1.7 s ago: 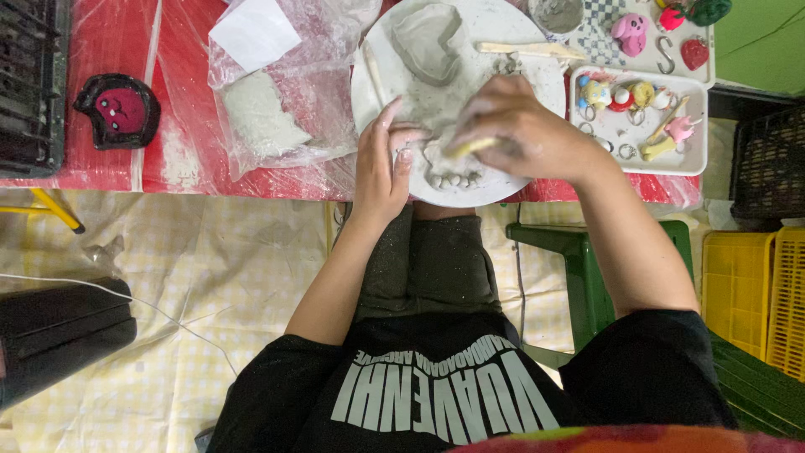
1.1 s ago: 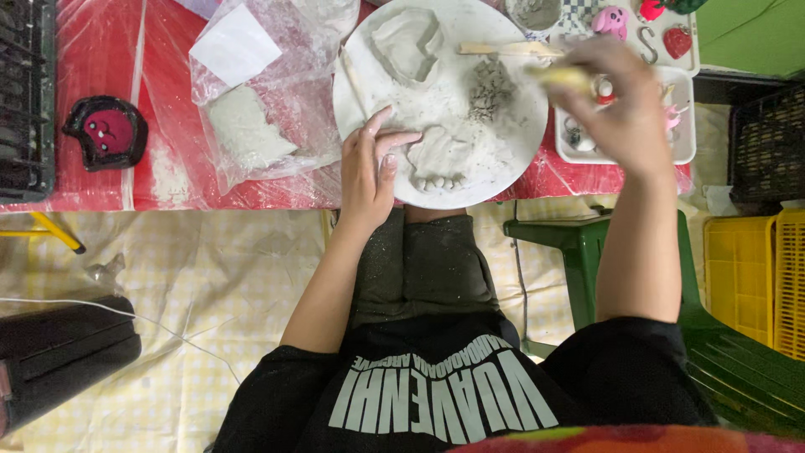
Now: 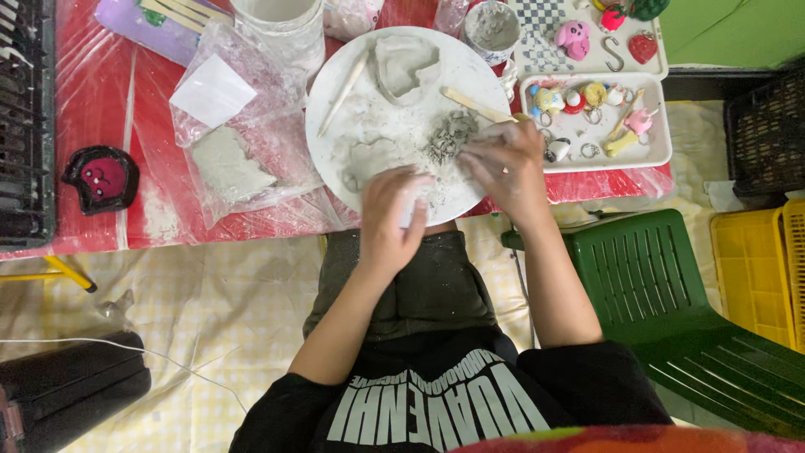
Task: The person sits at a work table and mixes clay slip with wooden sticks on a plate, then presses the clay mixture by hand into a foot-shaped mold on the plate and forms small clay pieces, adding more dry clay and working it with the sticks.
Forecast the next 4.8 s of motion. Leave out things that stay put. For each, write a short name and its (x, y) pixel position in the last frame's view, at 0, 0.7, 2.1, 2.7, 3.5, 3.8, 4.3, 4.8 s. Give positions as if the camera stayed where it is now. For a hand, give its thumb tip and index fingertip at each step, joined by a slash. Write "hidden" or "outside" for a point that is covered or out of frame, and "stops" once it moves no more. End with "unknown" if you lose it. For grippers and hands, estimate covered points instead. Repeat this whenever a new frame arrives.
flat wooden sculpting tool: (479, 107) (486, 125) (521, 24) (571, 78) (473, 192) (497, 188) stops
pile of gray clay crumbs: (448, 138) (448, 138) (448, 138) (448, 138) (448, 138) (416, 164) (430, 162) (434, 163)
left hand: (420, 198)/(422, 180) (394, 183)/(402, 164) (412, 184)/(410, 161) (389, 177)/(392, 147) (417, 177)/(410, 151) (423, 180)/(411, 149) (432, 188)/(413, 147) (441, 184)/(425, 140)
right hand: (471, 162)/(471, 148) (499, 152)/(508, 126) outside/(508, 16) (601, 66)/(588, 79) (485, 210)/(478, 191) (505, 199)/(504, 184) (505, 200)/(499, 186) (502, 197)/(497, 181)

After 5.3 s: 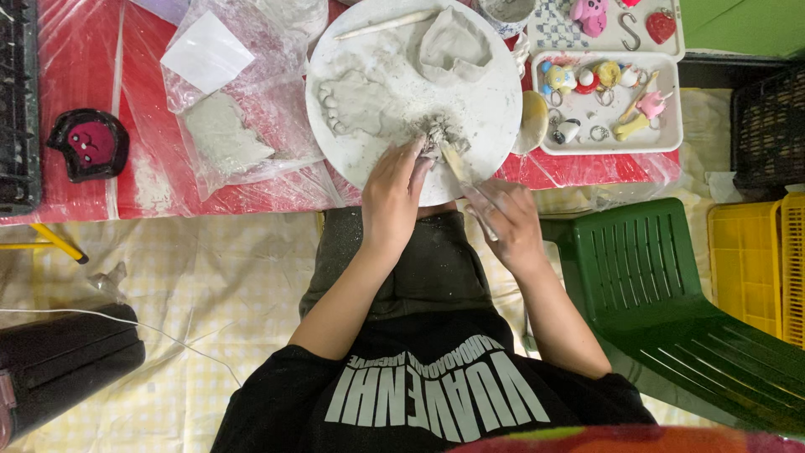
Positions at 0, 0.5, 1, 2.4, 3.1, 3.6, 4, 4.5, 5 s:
flat wooden sculpting tool: (470, 185) (470, 183) (467, 186) (505, 183) (509, 178) (498, 179) (497, 180) (492, 183) (518, 180)
left hand: (429, 164)/(420, 136) (430, 156)/(424, 138) (426, 150)/(430, 137) (449, 173)/(447, 163) (435, 156)/(430, 145) (436, 164)/(439, 150) (437, 157)/(437, 146) (431, 167)/(427, 145) (429, 171)/(432, 154)
right hand: (469, 209)/(466, 185) (475, 207)/(470, 184) (471, 207)/(468, 188) (508, 185)/(504, 169) (521, 178)/(508, 170) (510, 178)/(496, 171) (509, 183)/(496, 176) (498, 194)/(490, 183) (527, 179)/(516, 167)

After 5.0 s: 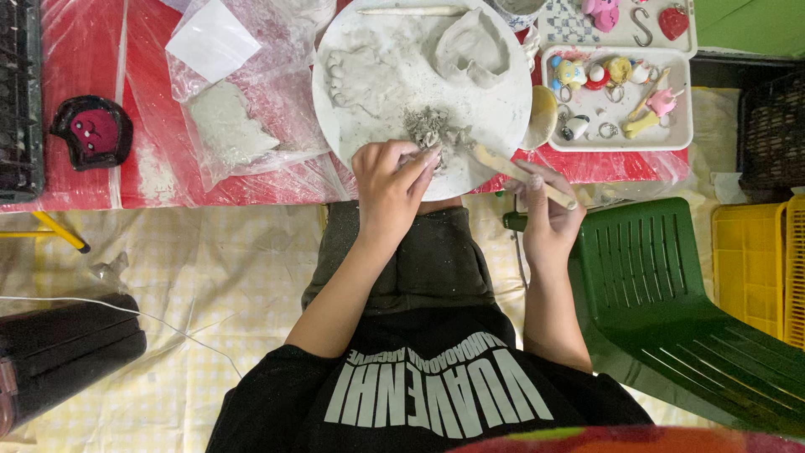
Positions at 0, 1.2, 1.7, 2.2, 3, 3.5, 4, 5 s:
flat wooden sculpting tool: (523, 176) (509, 151) (497, 134) (476, 113) stops
pile of gray clay crumbs: (429, 128) (441, 135) stops
left hand: (434, 166)/(437, 148) (443, 171)/(427, 121) (444, 173)/(429, 122) (444, 165)/(442, 119) (438, 160)/(432, 124) (432, 159)/(429, 126) (435, 162)/(418, 117) (438, 154)/(424, 111)
right hand: (532, 175)/(522, 164) (519, 157)/(516, 144) (514, 159)/(510, 138) (462, 180)/(468, 150) (464, 155)/(474, 144) (485, 155)/(485, 138) (464, 141)/(465, 103) (463, 164)/(463, 114)

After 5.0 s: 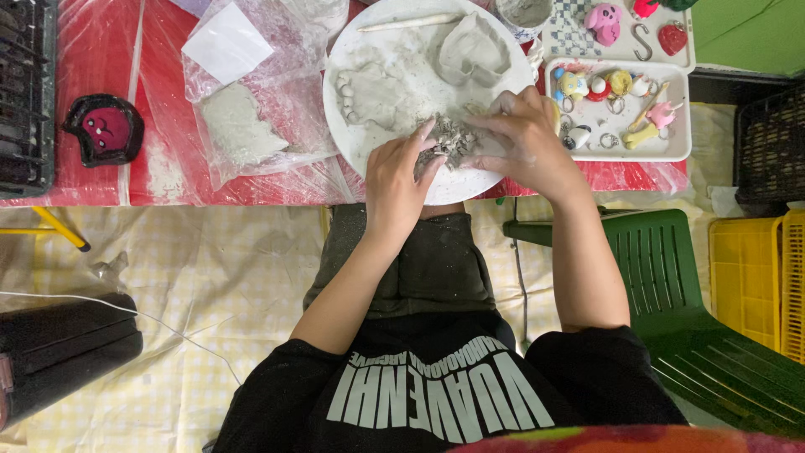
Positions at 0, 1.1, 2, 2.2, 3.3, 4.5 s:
flat wooden sculpting tool: (477, 109) (506, 137) (466, 152) (456, 161) (459, 161) (469, 152)
left hand: (442, 160)/(430, 118) (434, 160)/(431, 140) (427, 162)/(426, 147) (424, 162)/(425, 147) (428, 170)/(423, 147) (435, 177)/(437, 150)
right hand: (467, 170)/(467, 121) (519, 174)/(525, 151) (485, 170)/(482, 156) (478, 183)/(480, 168) (477, 180)/(477, 166) (491, 170)/(491, 158)

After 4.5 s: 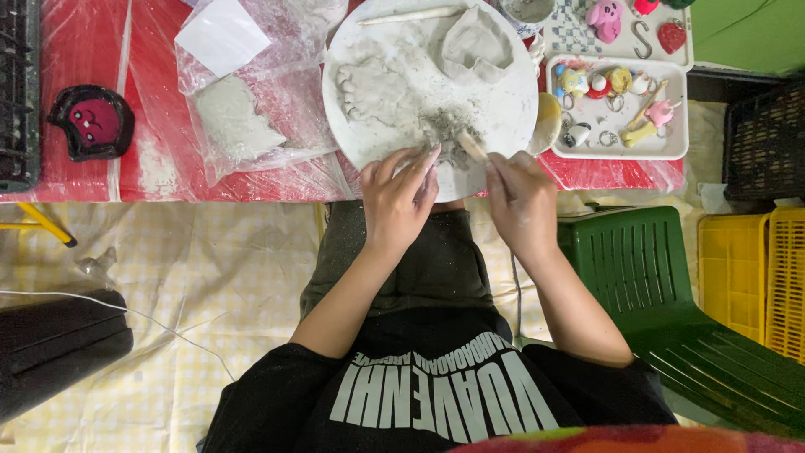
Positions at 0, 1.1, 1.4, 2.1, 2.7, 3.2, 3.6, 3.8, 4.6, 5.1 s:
flat wooden sculpting tool: (478, 152) (489, 150) (479, 154) (466, 147) (455, 165) (458, 170) (451, 171) (465, 159) (440, 164) (459, 161)
left hand: (433, 173)/(436, 147) (431, 163)/(420, 137) (433, 163)/(426, 147) (420, 162)/(409, 138) (425, 170)/(421, 152) (411, 162)/(405, 136) (414, 166)/(409, 144) (418, 167)/(415, 151) (413, 168)/(401, 140) (415, 167)/(409, 144)
right hand: (490, 168)/(490, 155) (501, 161)/(496, 151) (491, 171)/(490, 158) (484, 171)/(481, 150) (475, 186)/(475, 185) (472, 186)/(473, 175) (470, 186)/(469, 178) (480, 174)/(479, 163) (457, 183)/(456, 177) (470, 180)/(471, 167)

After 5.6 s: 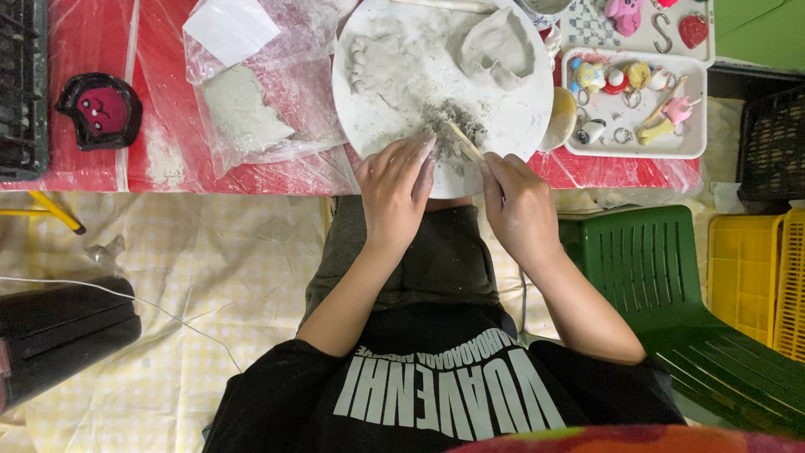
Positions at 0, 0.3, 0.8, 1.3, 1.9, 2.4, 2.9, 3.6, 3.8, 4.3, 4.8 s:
flat wooden sculpting tool: (472, 148) (463, 151) (464, 149) (460, 156) (467, 148) (455, 155) (454, 155) (471, 137) (482, 139) (507, 146) (487, 140)
left hand: (431, 164)/(429, 136) (431, 165)/(422, 138) (436, 152)/(431, 137) (430, 160)/(425, 144) (431, 152)/(423, 133) (428, 157)/(419, 130) (420, 152)/(415, 134) (425, 151)/(421, 136) (425, 153)/(422, 135) (441, 161)/(436, 137) (444, 158)/(445, 142)
right hand: (488, 173)/(487, 158) (477, 177)/(478, 161) (481, 171)/(479, 156) (474, 175)/(476, 165) (482, 166)/(479, 155) (470, 173)/(469, 167) (466, 168)/(469, 179) (495, 167)/(491, 162) (497, 155)/(494, 148) (523, 162)/(524, 154) (503, 165)/(503, 162)

